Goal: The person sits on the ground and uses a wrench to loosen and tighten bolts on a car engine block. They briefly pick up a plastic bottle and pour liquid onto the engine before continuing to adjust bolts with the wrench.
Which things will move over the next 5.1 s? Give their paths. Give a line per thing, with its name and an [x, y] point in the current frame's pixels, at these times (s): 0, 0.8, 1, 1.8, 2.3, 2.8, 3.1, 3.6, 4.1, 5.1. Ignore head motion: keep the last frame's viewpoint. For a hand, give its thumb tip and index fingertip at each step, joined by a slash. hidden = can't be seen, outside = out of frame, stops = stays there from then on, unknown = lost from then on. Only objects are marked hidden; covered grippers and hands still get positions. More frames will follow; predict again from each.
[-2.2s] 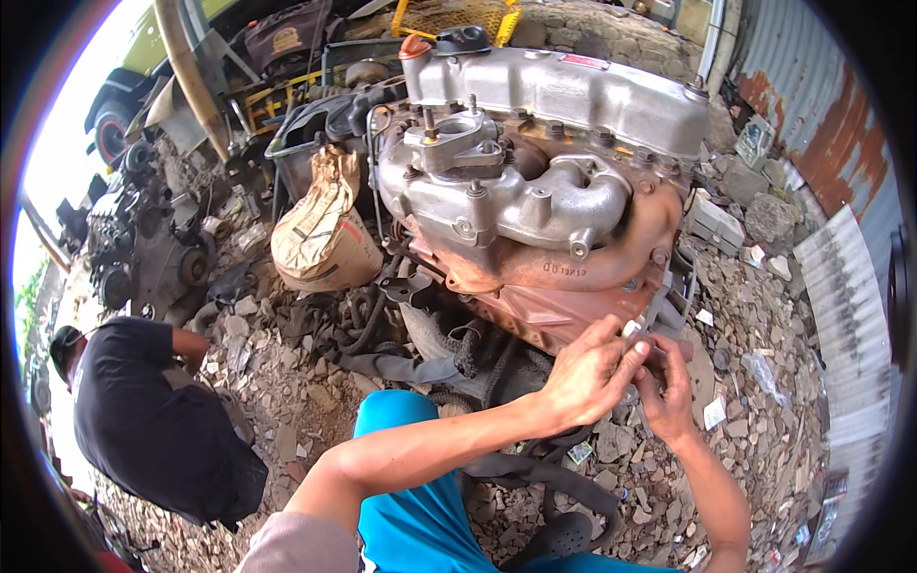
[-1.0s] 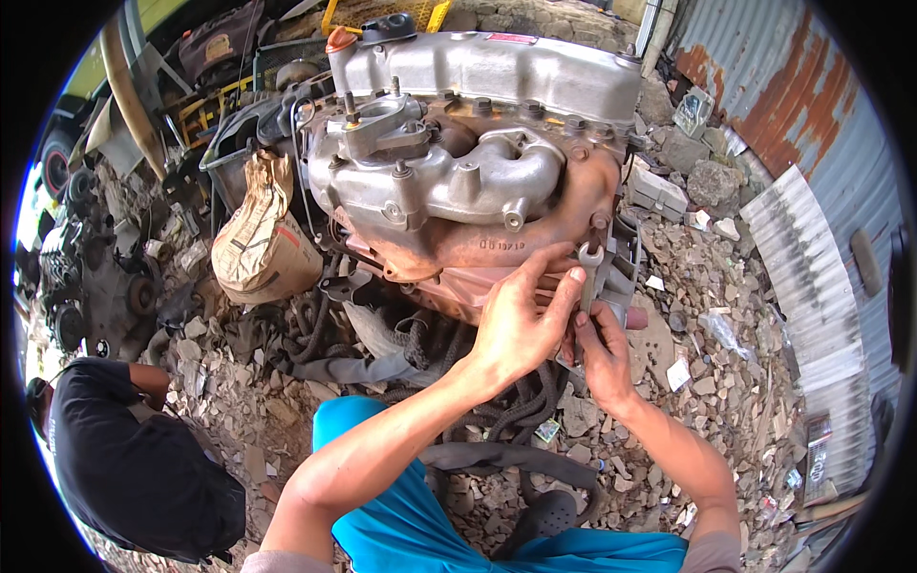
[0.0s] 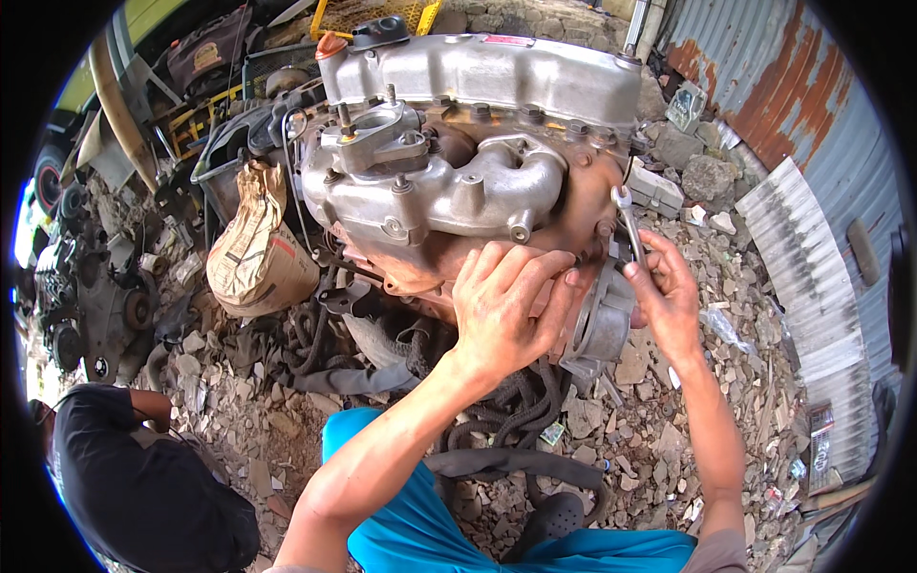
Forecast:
silver open-end wrench: [632, 236] [637, 165] [636, 159] [648, 154] [644, 134] [647, 124] [633, 130] [629, 131] [620, 122] [668, 143]
left hand: [561, 276]/[565, 261] [539, 263]/[549, 243] [546, 267]/[552, 243] [577, 265]/[571, 242] [576, 170]/[577, 147] [585, 161]/[572, 149] [574, 157]/[567, 145] [566, 154]/[566, 146] [565, 154]/[565, 144] [594, 174]/[579, 159]
right hand: [635, 262]/[633, 239] [661, 170]/[662, 162] [660, 161]/[659, 152] [643, 159]/[689, 140] [636, 144]/[662, 111] [732, 69]/[683, 62] [722, 63]/[689, 101] [706, 43]/[699, 90] [662, 17]/[671, 57] [736, 71]/[690, 102]

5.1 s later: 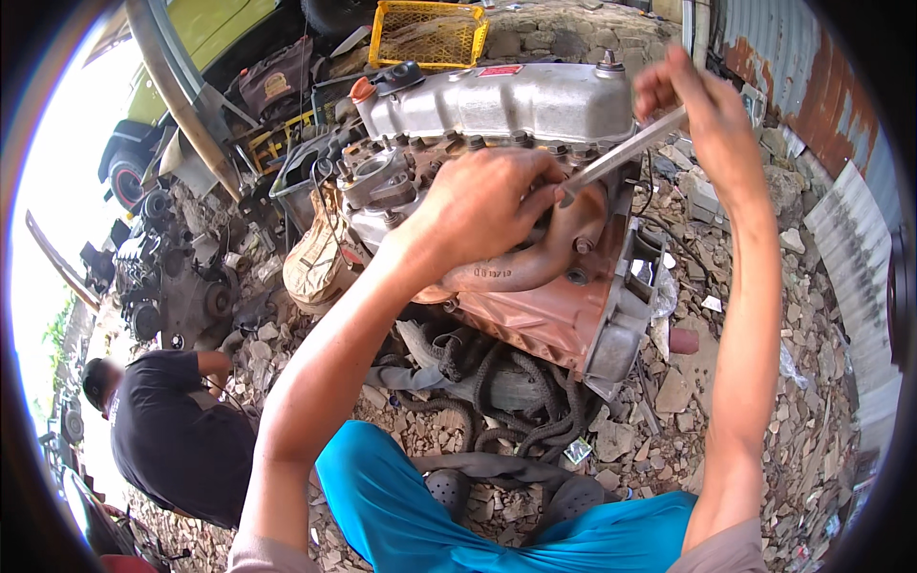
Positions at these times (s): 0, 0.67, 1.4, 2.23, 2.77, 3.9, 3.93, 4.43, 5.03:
silver open-end wrench: [626, 150] [654, 191] [622, 273] [653, 279] [626, 290] [651, 242] [646, 241] [622, 234] [606, 252]
left hand: [557, 193]/[550, 180] [573, 302]/[568, 270] [582, 334]/[581, 309] [545, 292]/[573, 271] [549, 289]/[571, 272] [681, 270]/[675, 240] [681, 272]/[674, 241] [672, 274]/[670, 257] [677, 275]/[671, 256]
right hand: [676, 47]/[648, 100] [673, 213]/[670, 220] [629, 288]/[629, 279] [643, 284]/[639, 318] [617, 296]/[628, 317] [648, 244]/[643, 257] [645, 244]/[639, 257] [617, 237]/[615, 250] [610, 270]/[603, 254]

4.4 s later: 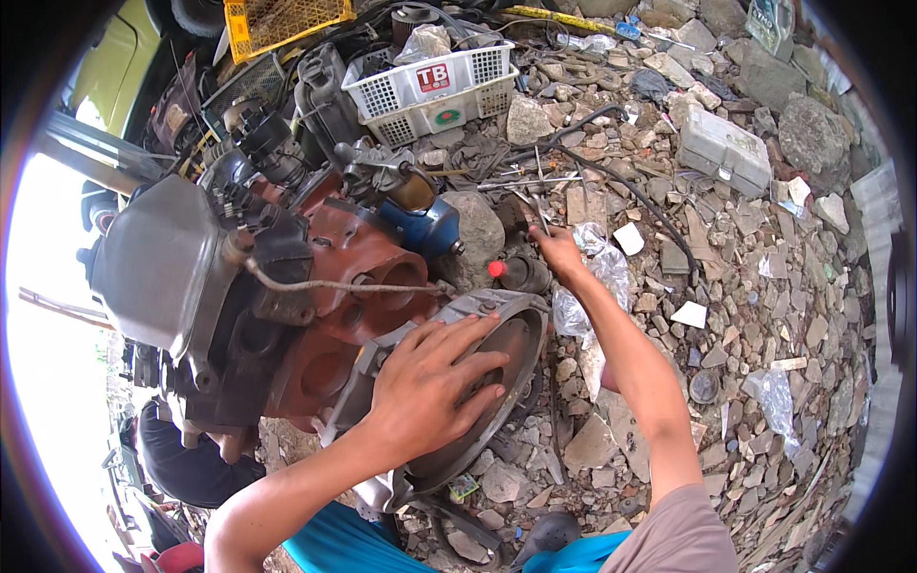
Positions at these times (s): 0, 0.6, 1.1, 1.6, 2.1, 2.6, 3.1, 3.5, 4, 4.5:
silver open-end wrench: [542, 218] [513, 249] [536, 231] hidden [332, 506] [377, 502] [375, 495] [379, 495] [376, 488] [380, 469]
plastic bottle with red cap: [520, 272] [517, 265] [520, 247] [479, 436] [251, 468] [207, 469] [200, 468] stops
left hand: [495, 392]/[500, 361] [506, 395]/[504, 356] [511, 389]/[502, 347] [440, 530]/[347, 443] [278, 524]/[245, 468] [217, 497]/[184, 461] [209, 494]/[176, 463] stops
right hand: [531, 226]/[533, 241] [516, 277]/[511, 249] [513, 239]/[517, 218] [110, 495]/[518, 90] [288, 502]/[333, 454] [317, 481]/[365, 450] [320, 472]/[360, 452] [325, 471]/[364, 452] [325, 470]/[367, 450] [331, 459]/[372, 437]

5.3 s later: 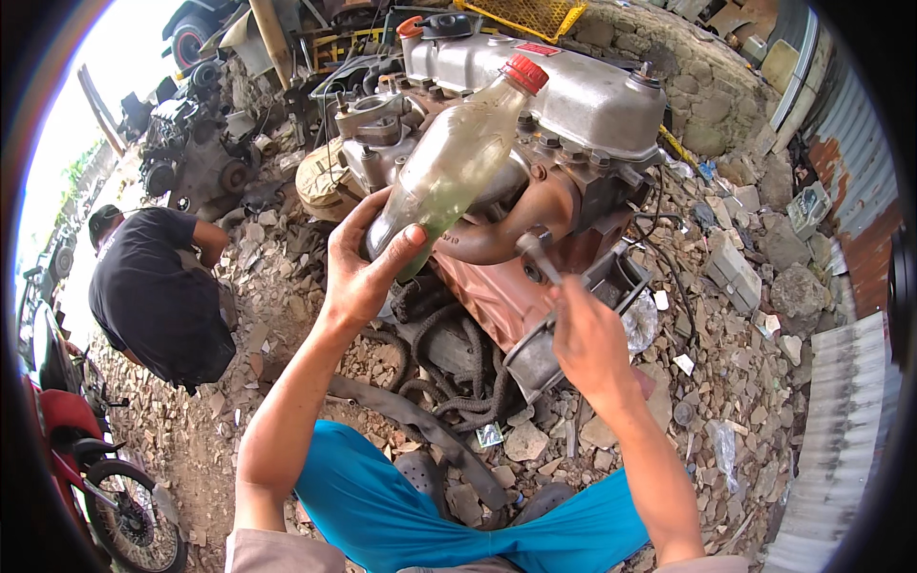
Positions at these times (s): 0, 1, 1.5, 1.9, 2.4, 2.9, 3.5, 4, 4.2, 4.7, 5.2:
silver open-end wrench: [549, 271] [566, 263] [524, 297] [593, 272] [734, 260] [779, 299] [709, 328] [646, 329] [642, 322] [653, 318] [722, 274]
plastic bottle with red cap: [453, 166] [438, 170] [448, 170] [455, 159] [658, 266] [767, 304] [700, 346] [651, 343] [638, 340] [620, 339] [620, 339]
left hand: [425, 232]/[407, 193] [415, 230]/[399, 195] [422, 230]/[405, 195] [431, 230]/[411, 187] [564, 335]/[560, 263] [623, 306]/[638, 278] [507, 244]/[516, 231] [512, 244]/[506, 232] [517, 246]/[507, 234] [528, 255]/[518, 241] [530, 257]/[512, 238]
right hand: [562, 305]/[564, 297] [566, 284]/[571, 284] [544, 314]/[548, 305] [575, 279]/[576, 280] [721, 259]/[686, 236] [744, 294]/[743, 282] [684, 336]/[692, 332] [639, 344]/[648, 338] [635, 338]/[645, 334] [643, 331]/[651, 330] [715, 278]/[711, 276]

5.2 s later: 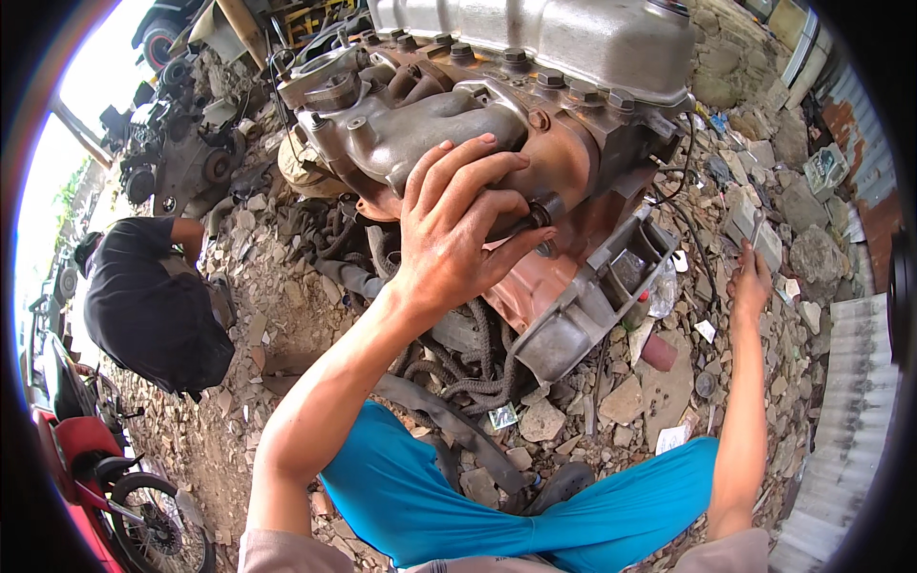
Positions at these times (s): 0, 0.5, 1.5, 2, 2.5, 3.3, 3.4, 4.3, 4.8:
silver open-end wrench: [754, 241] [621, 279] [559, 263] [564, 263] [566, 254] [573, 256] [574, 257] [579, 253] [669, 292]
left hand: [539, 230]/[515, 208] [527, 235]/[496, 229] [536, 278]/[513, 276] [536, 294]/[540, 295] [542, 293]/[548, 295] [572, 257]/[583, 258] [573, 253]/[582, 260] [579, 241]/[601, 269] [681, 291]/[681, 302]
right hand: [746, 245]/[741, 241] [623, 299]/[615, 288] [565, 270]/[535, 285] [559, 268]/[539, 291] [559, 258]/[539, 280] [563, 288]/[541, 297] [566, 286]/[544, 294] [576, 290]/[580, 246] [690, 307]/[665, 349]

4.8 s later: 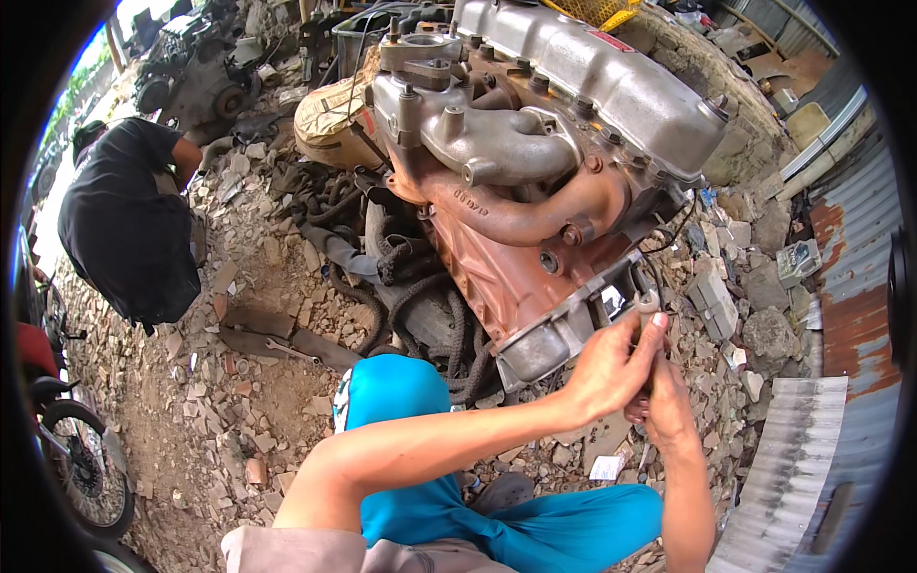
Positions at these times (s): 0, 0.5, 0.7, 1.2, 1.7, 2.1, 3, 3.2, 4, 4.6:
silver open-end wrench: [646, 324] [606, 321] [607, 314] [604, 326] [605, 347] [620, 317] [569, 283] [571, 283] [585, 302] [648, 294]
left hand: [658, 323]/[653, 335] [573, 269]/[578, 261] [565, 271]/[573, 264] [559, 279]/[568, 264] [564, 292]/[573, 267] [556, 304]/[563, 298] [540, 316]/[536, 306] [547, 318]/[549, 308] [566, 276]/[588, 285] [585, 266]/[607, 280]
right hand: [661, 339]/[633, 370] [624, 316]/[588, 355] [625, 310]/[584, 349] [622, 323]/[571, 369] [616, 350]/[556, 355] [621, 314]/[601, 320] [567, 288]/[545, 297] [569, 282]/[551, 297] [584, 329]/[593, 328] [733, 329]/[704, 311]

